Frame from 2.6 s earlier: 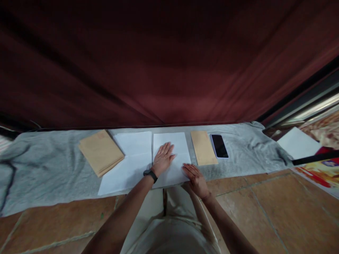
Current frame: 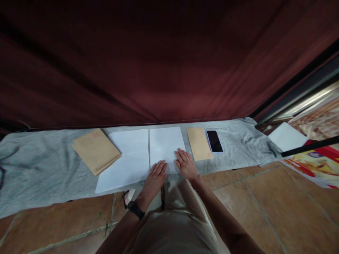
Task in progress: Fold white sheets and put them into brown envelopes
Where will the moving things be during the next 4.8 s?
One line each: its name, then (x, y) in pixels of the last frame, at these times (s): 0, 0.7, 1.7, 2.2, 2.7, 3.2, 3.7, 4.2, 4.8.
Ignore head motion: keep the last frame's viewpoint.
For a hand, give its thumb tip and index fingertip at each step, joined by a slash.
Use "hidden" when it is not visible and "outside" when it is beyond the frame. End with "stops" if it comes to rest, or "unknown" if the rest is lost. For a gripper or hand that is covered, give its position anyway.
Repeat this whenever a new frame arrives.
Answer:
left hand: (165, 175)/(168, 166) (155, 180)/(164, 173) (153, 162)/(151, 168) (153, 151)/(152, 155) (153, 146)/(152, 148) (154, 145)/(151, 145) stops
right hand: (176, 162)/(175, 153) (189, 176)/(182, 167) (188, 160)/(186, 161) (185, 151)/(185, 154) (184, 147)/(186, 149) (184, 144)/(186, 146) (184, 144)/(186, 145) (177, 150)/(177, 143) (174, 153)/(175, 145)

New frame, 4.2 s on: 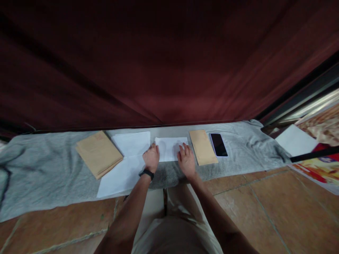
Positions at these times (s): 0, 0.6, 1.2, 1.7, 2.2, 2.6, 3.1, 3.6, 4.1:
left hand: (157, 148)/(155, 148) (156, 148)/(154, 146) (171, 158)/(168, 149) (167, 159)/(165, 149) (173, 154)/(172, 145) (173, 147)/(170, 139) (167, 151)/(163, 143) (169, 158)/(166, 149) (162, 158)/(159, 149)
right hand: (180, 154)/(180, 146) (177, 157)/(178, 149) (178, 156)/(178, 149) (167, 150)/(166, 144) (178, 151)/(177, 144) (177, 151)/(177, 144) (178, 151)/(178, 143) (175, 154)/(174, 146) (183, 158)/(183, 150)

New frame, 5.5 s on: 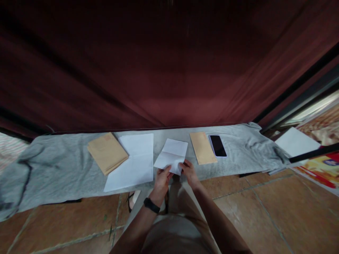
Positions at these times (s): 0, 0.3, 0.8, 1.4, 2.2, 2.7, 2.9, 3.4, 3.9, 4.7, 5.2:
left hand: (169, 165)/(168, 164) (163, 169)/(160, 166) (166, 170)/(161, 164) (175, 172)/(175, 164) (167, 175)/(171, 165) (163, 166)/(163, 168) (163, 162)/(162, 166) (162, 156)/(162, 159) (162, 154)/(160, 155) (161, 151)/(160, 153) (162, 150)/(159, 151)
right hand: (179, 163)/(178, 163) (183, 164)/(182, 161) (177, 179)/(174, 169) (184, 174)/(177, 166) (187, 172)/(181, 164) (187, 163)/(184, 164) (186, 160)/(184, 162) (185, 156)/(185, 159) (183, 153)/(185, 156) (183, 150)/(186, 154) (182, 149)/(186, 153)

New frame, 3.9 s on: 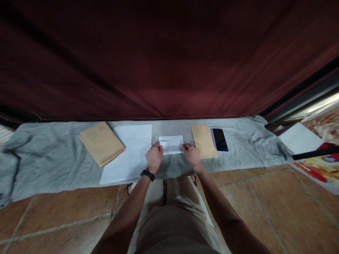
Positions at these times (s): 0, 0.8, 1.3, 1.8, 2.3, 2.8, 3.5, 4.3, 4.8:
left hand: (160, 147)/(159, 148) (160, 144)/(158, 145) (160, 142)/(158, 143) (160, 142)/(157, 143) (161, 142)/(157, 142) (160, 142)/(157, 142) (175, 153)/(170, 144) (169, 155)/(163, 145) (173, 143)/(174, 139)
right hand: (183, 146)/(185, 150) (183, 143)/(185, 147) (182, 142)/(185, 147) (182, 142)/(186, 146) (174, 147)/(173, 141) (172, 150)/(173, 142) (174, 150)/(174, 142) (183, 144)/(183, 142) (174, 149)/(172, 146)

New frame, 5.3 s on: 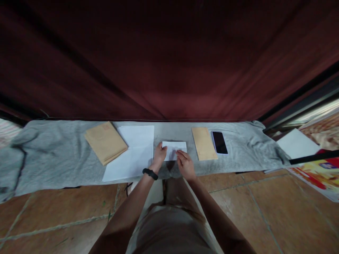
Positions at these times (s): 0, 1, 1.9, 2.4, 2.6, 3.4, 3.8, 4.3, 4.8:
right hand: (178, 157)/(174, 152) (175, 159)/(172, 152) (181, 158)/(180, 150) (174, 156)/(172, 147) (173, 155)/(172, 148) (180, 156)/(181, 147) stops

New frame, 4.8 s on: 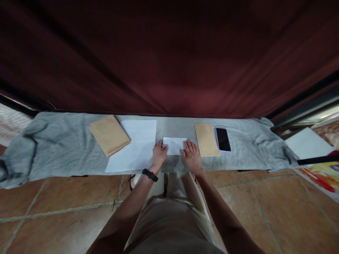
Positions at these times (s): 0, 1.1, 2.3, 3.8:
left hand: (165, 147)/(165, 143) (168, 144)/(166, 148) (167, 160)/(174, 156) (171, 160)/(169, 149)
right hand: (182, 151)/(185, 143) (187, 150)/(186, 152) (181, 155)/(177, 149) (186, 157)/(185, 148)

